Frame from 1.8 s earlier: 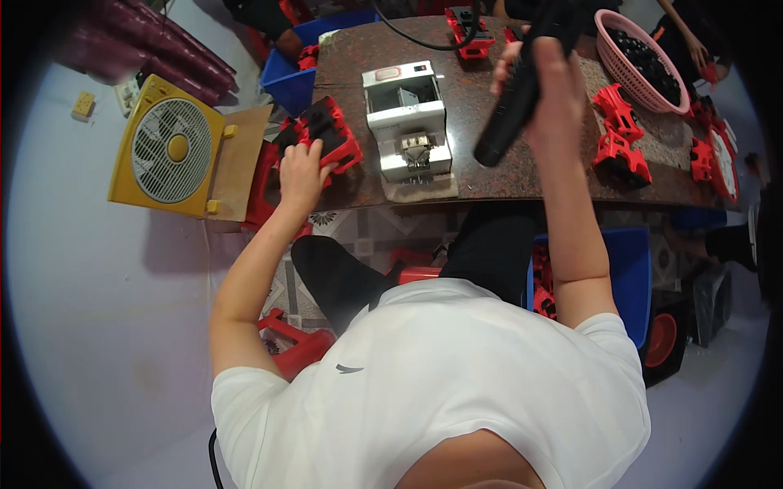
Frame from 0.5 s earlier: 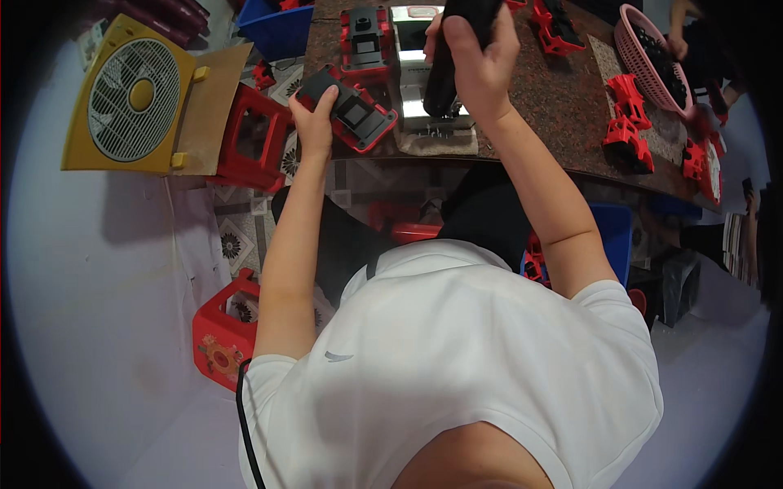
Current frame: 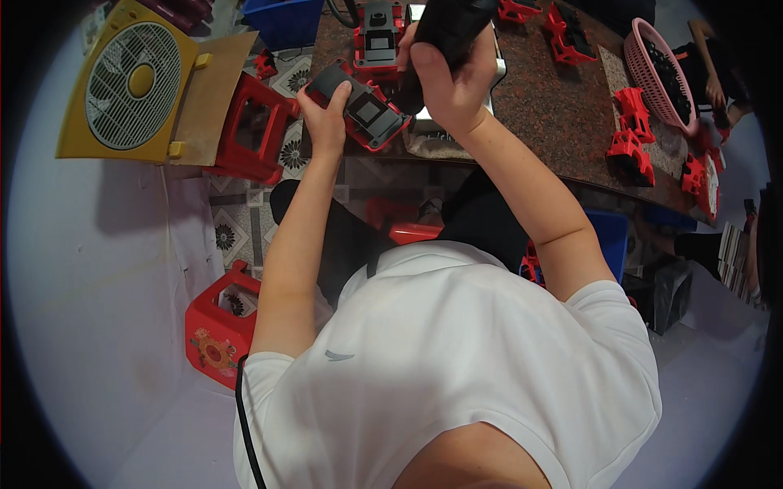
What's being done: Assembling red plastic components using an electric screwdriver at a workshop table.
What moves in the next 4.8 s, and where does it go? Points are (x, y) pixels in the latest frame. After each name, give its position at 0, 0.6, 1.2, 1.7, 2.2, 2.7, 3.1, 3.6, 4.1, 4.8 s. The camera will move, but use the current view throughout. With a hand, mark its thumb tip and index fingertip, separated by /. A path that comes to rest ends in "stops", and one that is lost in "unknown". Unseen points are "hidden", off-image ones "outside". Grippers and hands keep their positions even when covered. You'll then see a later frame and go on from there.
black electric screwdriver: (443, 37) (515, 61) (467, 55) (501, 64) (441, 51) (508, 68) (448, 63) (400, 63) (420, 56) (462, 43)
red and black plastic component: (357, 108) (362, 107) (360, 108) (358, 103) (350, 105) (355, 103) (353, 108) (329, 109) (339, 106) (351, 104)
right hand: (398, 48)/(433, 20) (508, 53)/(519, 23) (473, 44)/outside (479, 74)/(496, 30) (447, 30)/outside (491, 82)/(506, 33) outside (358, 93)/(382, 35) (396, 71)/(405, 28) outside

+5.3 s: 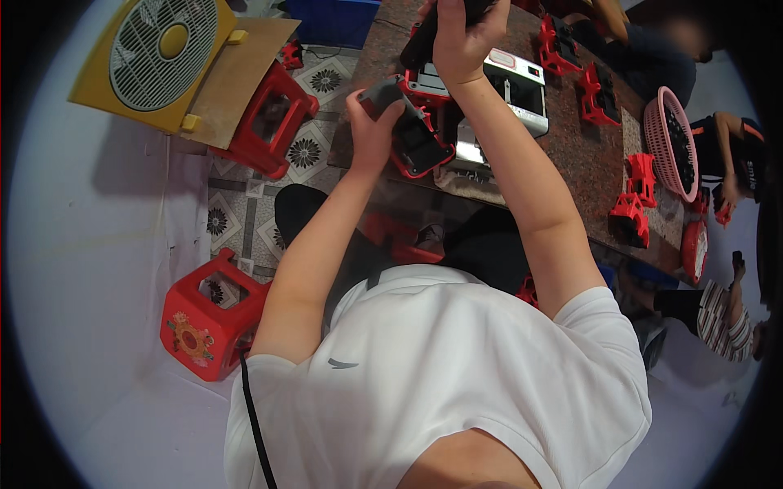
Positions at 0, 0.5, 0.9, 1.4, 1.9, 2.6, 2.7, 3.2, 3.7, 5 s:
black electric screwdriver: (431, 31) (410, 30) (553, 104) (529, 100) (385, 22) (358, 13) (399, 10) (594, 137) (577, 144) (533, 112)
red and black plastic component: (407, 127) (408, 125) (411, 127) (413, 128) (393, 127) (400, 128) (407, 125) (453, 76) stops
red and black plastic component: (425, 81) (425, 81) (425, 81) (425, 81) (425, 81) (425, 81) (428, 75) (439, 56) (431, 100) (415, 133)
left hand: (399, 103)/(372, 89) (401, 104)/(371, 90) (392, 103)/(365, 90) (393, 102)/(366, 89) (403, 104)/(370, 88) (405, 103)/(366, 87) (404, 103)/(368, 89) (432, 51)/(416, 54) (367, 81)/(375, 73) (395, 125)/(386, 110)
right hand: outside outside (546, 105)/(545, 65) (545, 54)/(534, 48) outside (328, 11)/outside (369, 9)/outside (567, 129)/(592, 105) (538, 148)/(571, 122) (487, 116)/(526, 82)

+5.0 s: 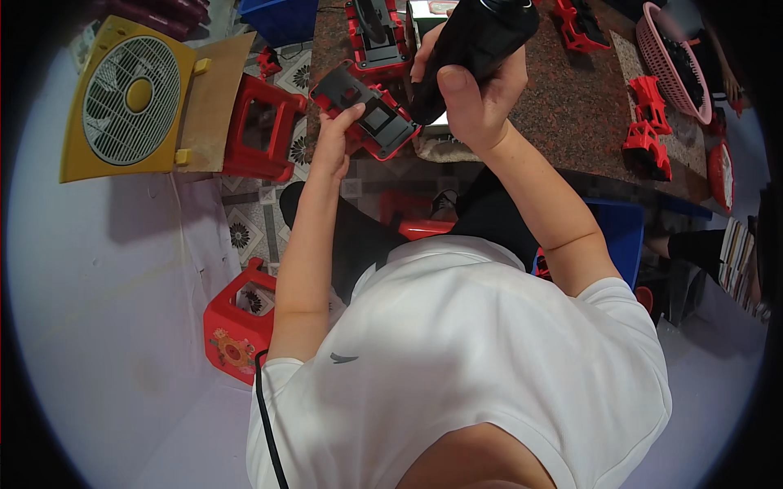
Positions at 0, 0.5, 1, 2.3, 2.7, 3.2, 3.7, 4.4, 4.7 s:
black electric screwdriver: (467, 51) (425, 52) (518, 71) (516, 65) (493, 64) (330, 24) (318, 32) (516, 71) (446, 53)
right hand: (412, 74)/(448, 21) (383, 85)/(411, 22) (491, 69)/(516, 11) (490, 68)/(498, 24) (502, 28)/(496, 12) outside outside (479, 79)/(503, 38) outside

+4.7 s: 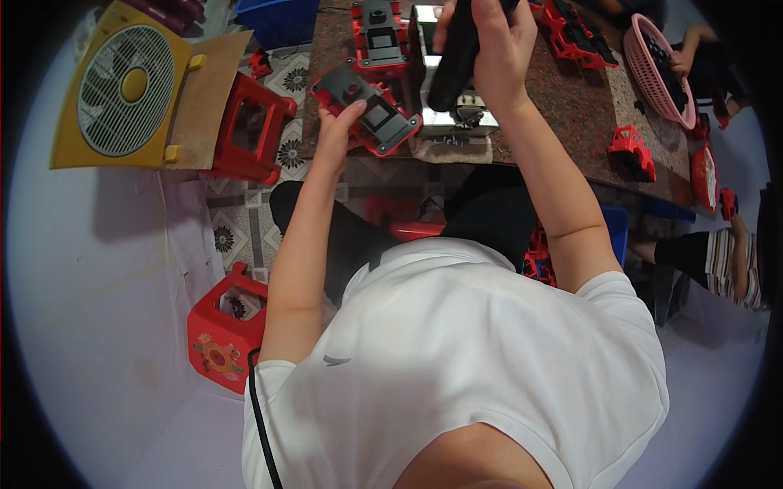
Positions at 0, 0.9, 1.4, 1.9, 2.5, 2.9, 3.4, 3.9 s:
black electric screwdriver: (460, 49) (273, 13) (518, 25) (525, 128) (546, 118) (545, 131) (544, 145) (539, 133)
red and black plastic component: (379, 34) (379, 34) (379, 34) (379, 34) (340, 53) (655, 110) (635, 107) (645, 105)
red and black plastic component: (366, 109) (375, 118) (340, 110) (344, 97) (310, 128) (609, 168) (624, 149) (632, 141)
left hand: (358, 101)/(348, 91) (369, 101)/(343, 86) (318, 109)/(331, 89) (329, 91)/(355, 74) (291, 116)/(295, 64) (622, 168)/(620, 106) (628, 145)/(636, 117) (587, 62)/(590, 45)
right hand: outside (243, 24)/outside outside (518, 114)/(521, 100) (543, 108)/(538, 104) (526, 119)/(514, 106) (542, 146)/(530, 140) (536, 146)/(529, 140)

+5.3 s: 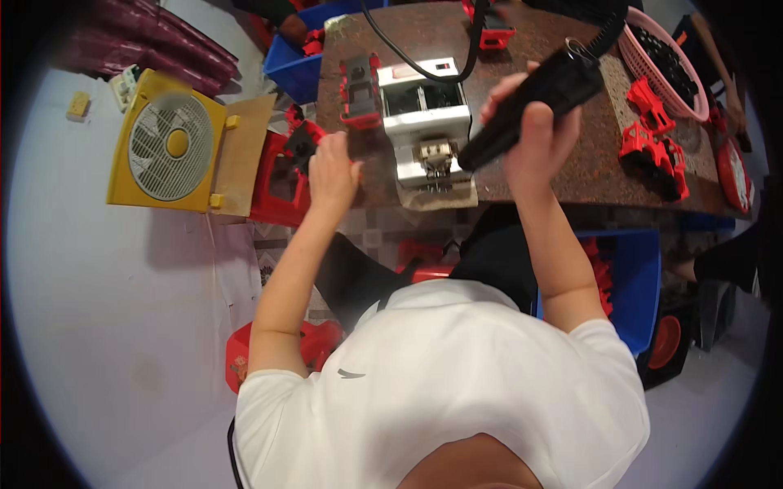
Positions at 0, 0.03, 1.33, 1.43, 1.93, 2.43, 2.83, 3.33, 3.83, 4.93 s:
black electric screwdriver: (532, 104) (517, 104) (392, 123) (381, 121) (335, 127) (433, 114) (406, 128) (331, 153) (317, 152) (430, 114)
red and black plastic component: (306, 144) (313, 148) (352, 166) (353, 166) (351, 168) (352, 167) (352, 168) (345, 169) (350, 165) (354, 166)
left hand: (355, 158)/(341, 127) (364, 167)/(351, 135) (343, 154)/(318, 146) (345, 155)/(320, 146) (348, 156)/(321, 146) (347, 155)/(320, 146) (345, 155)/(321, 147) (348, 156)/(319, 146) (352, 155)/(324, 144) (349, 153)/(325, 143)
right hand: (532, 101)/(522, 59) (516, 99)/(512, 59) (378, 87)/(388, 62) (367, 104)/(380, 67) (312, 132)/(326, 81) (429, 130)/(430, 73) (393, 105)/(399, 75) (316, 184)/(323, 128) (303, 158)/(314, 104) (414, 110)/(423, 81)

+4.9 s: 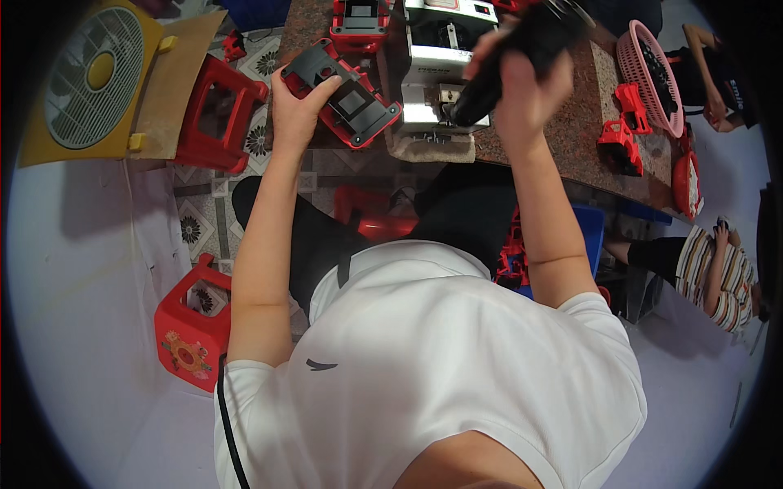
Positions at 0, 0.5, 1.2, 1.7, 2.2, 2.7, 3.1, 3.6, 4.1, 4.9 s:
black electric screwdriver: (514, 61) (528, 55) (443, 9) outside outside outside (529, 66) outside (239, 8) (574, 76)
red and black plastic component: (341, 94) (338, 95) (333, 94) (317, 90) (315, 85) (322, 85) (338, 82) (323, 93) (296, 96) (362, 90)
left hand: (338, 78)/(302, 62) (342, 81)/(322, 63) (342, 77)/(333, 63) (345, 81)/(321, 63) (348, 83)/(322, 65) (345, 83)/(328, 63) (345, 78)/(331, 62) (349, 77)/(325, 58) (347, 78)/(316, 63) outside/(341, 11)
right hand: (506, 50)/(512, 23) (511, 52)/(523, 15) outside outside outside outside (513, 56)/(517, 27) outside outside (581, 82)/(569, 31)

